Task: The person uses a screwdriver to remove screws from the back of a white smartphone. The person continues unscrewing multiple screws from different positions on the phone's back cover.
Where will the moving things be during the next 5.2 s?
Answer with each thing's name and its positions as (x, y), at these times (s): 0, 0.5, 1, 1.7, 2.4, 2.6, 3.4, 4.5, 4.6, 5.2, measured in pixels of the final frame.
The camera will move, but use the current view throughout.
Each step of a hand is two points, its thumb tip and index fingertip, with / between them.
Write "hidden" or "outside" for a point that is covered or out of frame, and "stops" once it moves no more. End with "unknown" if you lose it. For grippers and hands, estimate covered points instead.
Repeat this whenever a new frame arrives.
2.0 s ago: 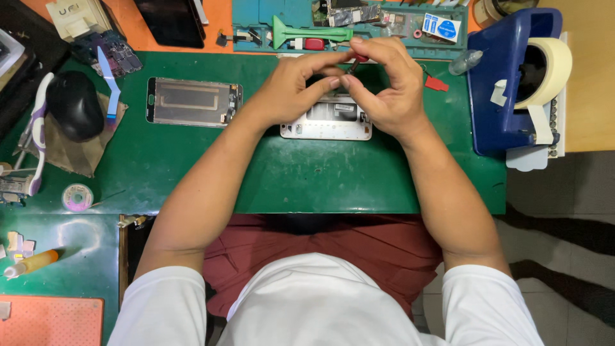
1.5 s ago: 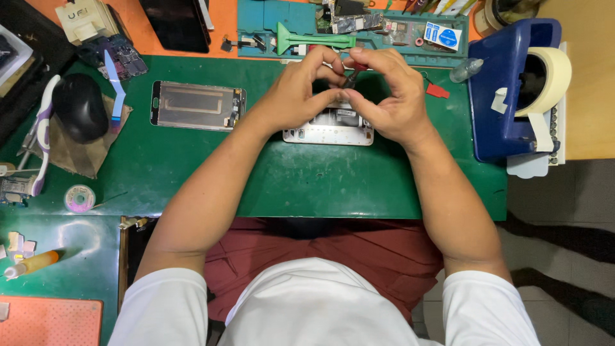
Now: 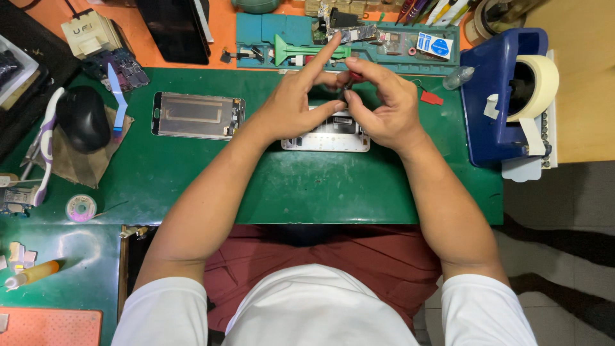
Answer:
red-capped precision screwdriver: (349, 84) (347, 82) (348, 79) (373, 73) (359, 75) (359, 75) (351, 80) stops
white smartphone body: (326, 130) (326, 130) (326, 130) (327, 128) (314, 123) stops
left hand: (342, 107)/(337, 35) (339, 108)/(340, 41) (320, 104)/(336, 41) (337, 171)/(353, 92) (325, 160)/(330, 104) (324, 160)/(330, 104) (339, 98)/(342, 41) (342, 96)/(345, 32) (348, 98)/(340, 28) (345, 97)/(336, 32)
right hand: (349, 89)/(352, 63) (345, 94)/(348, 67) (336, 92)/(350, 57) (362, 82)/(378, 45) (346, 85)/(364, 51) (345, 85)/(362, 52) (337, 87)/(348, 62) (348, 82)/(351, 55) (339, 87)/(349, 58) (342, 87)/(352, 59)

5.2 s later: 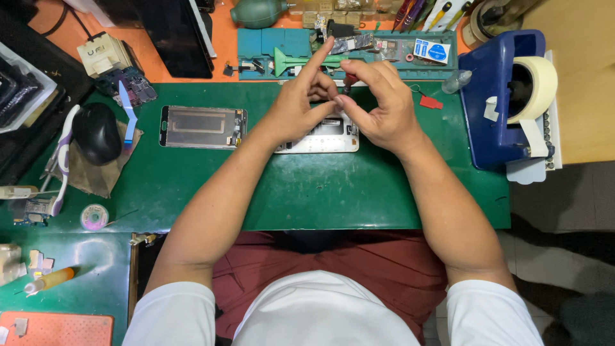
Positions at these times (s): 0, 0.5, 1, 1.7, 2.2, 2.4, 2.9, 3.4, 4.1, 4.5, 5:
red-capped precision screwdriver: (347, 86) (350, 83) (350, 85) (348, 86) (346, 85) (347, 86) (347, 85) (364, 81) (363, 78) (361, 77) (356, 78)
left hand: (343, 104)/(331, 41) (330, 92)/(325, 39) (323, 89)/(326, 40) (320, 95)/(327, 42) (319, 95)/(326, 40) (318, 97)/(329, 43) (320, 98)/(328, 42) (336, 131)/(341, 62) (326, 152)/(334, 104) stops
right hand: (338, 94)/(346, 67) (337, 93)/(347, 62) (339, 94)/(349, 64) (348, 91)/(348, 64) (339, 97)/(345, 65) (345, 89)/(347, 65) (338, 100)/(347, 61) (359, 88)/(366, 55) (353, 86)/(369, 52) (350, 85)/(368, 51) (347, 85)/(357, 56)

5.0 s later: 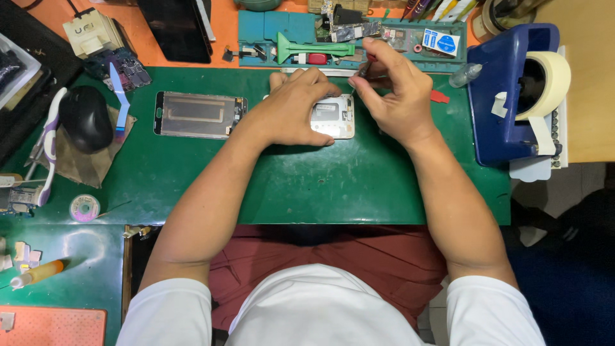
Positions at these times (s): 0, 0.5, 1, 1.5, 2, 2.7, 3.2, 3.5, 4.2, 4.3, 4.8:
left hand: (330, 146)/(339, 96) (330, 147)/(339, 96) (351, 119)/(355, 67) (338, 86)/(332, 29) (341, 98)/(342, 36) (339, 96)/(339, 35) (341, 95)/(343, 39) (344, 90)/(345, 40) (341, 97)/(347, 42) (340, 93)/(345, 41) (326, 83)/(330, 31)
right hand: (355, 76)/(368, 45) (354, 76)/(369, 46) (364, 75)/(373, 42) (359, 75)/(371, 45) (364, 74)/(373, 46) (365, 80)/(373, 45) (355, 81)/(370, 45) (368, 80)/(372, 44) (363, 76)/(375, 41) (372, 79)/(377, 42) (353, 79)/(374, 40)

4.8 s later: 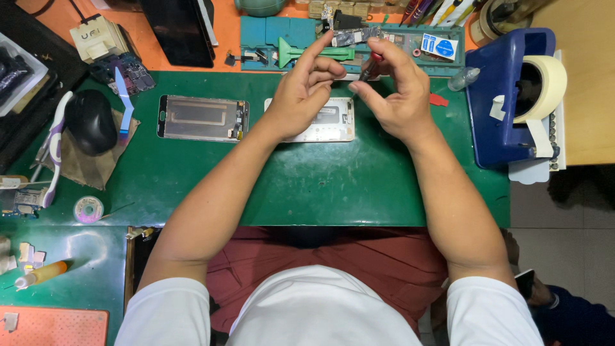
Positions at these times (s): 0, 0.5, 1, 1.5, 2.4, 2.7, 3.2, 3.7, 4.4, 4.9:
red-capped precision screwdriver: (367, 70) (366, 73) (375, 71) (380, 71) (364, 88) (365, 86) (364, 85) (363, 85) (359, 87) (354, 95)
left hand: (326, 86)/(330, 35) (325, 93)/(345, 52) (328, 103)/(349, 78) (337, 145)/(344, 96) (336, 145)/(341, 96) (337, 145)/(341, 98) (332, 143)/(341, 98) (346, 106)/(359, 63) (339, 112)/(353, 56) (335, 103)/(343, 48)
right hand: (353, 82)/(372, 43) (364, 87)/(373, 45) (371, 83)/(385, 40) (369, 83)/(387, 42) (350, 97)/(363, 66) (355, 100)/(365, 65) (351, 93)/(365, 63) (352, 90)/(364, 59) (351, 93)/(360, 71) (349, 97)/(352, 80)

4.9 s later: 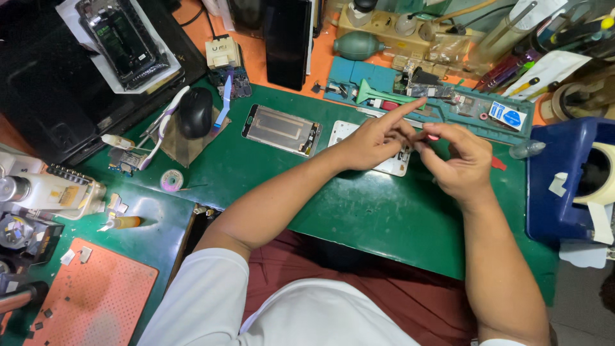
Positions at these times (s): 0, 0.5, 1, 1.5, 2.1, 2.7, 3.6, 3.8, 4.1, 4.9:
red-capped precision screwdriver: (423, 140) (433, 135) (435, 137) (437, 137) (432, 137) (433, 135) (434, 133) (434, 132) (434, 132) (436, 138)
left hand: (402, 143)/(423, 99) (397, 136)/(422, 93) (397, 141)/(424, 95) (399, 144)/(429, 99) (396, 139)/(426, 95) (397, 143)/(427, 98) (389, 175)/(416, 107) (390, 178)/(415, 105) stops
right hand: (417, 141)/(425, 127) (433, 140)/(443, 117) (421, 143)/(439, 120) (422, 140)/(443, 119) (431, 142)/(439, 120) (422, 139)/(439, 117) (423, 141)/(447, 109) (420, 140)/(444, 109) (418, 140)/(443, 111) (421, 140)/(437, 120)

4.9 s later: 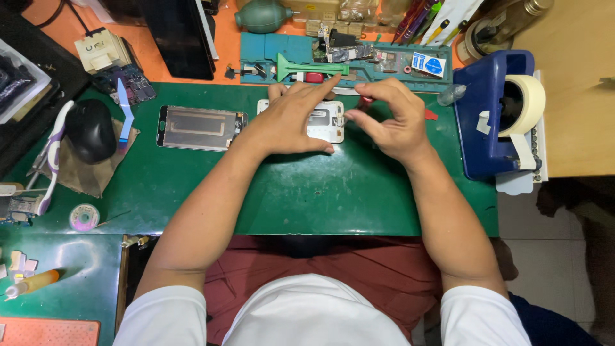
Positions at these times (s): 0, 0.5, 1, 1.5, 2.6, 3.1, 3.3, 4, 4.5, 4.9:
left hand: (334, 156)/(339, 77) (351, 125)/(347, 55) (352, 123)/(341, 50) (359, 125)/(348, 54) (350, 123)/(340, 52) (351, 124)/(337, 49) (353, 121)/(335, 47) (329, 156)/(342, 76) (330, 150)/(338, 71) (330, 147)/(340, 71)
right hand: (347, 110)/(357, 85) (344, 114)/(353, 91) (350, 110)/(355, 89) (349, 109)/(356, 90) (344, 118)/(352, 85) (342, 117)/(354, 81) (354, 110)/(360, 74) (360, 114)/(367, 76) (347, 123)/(355, 88) (342, 127)/(355, 99)

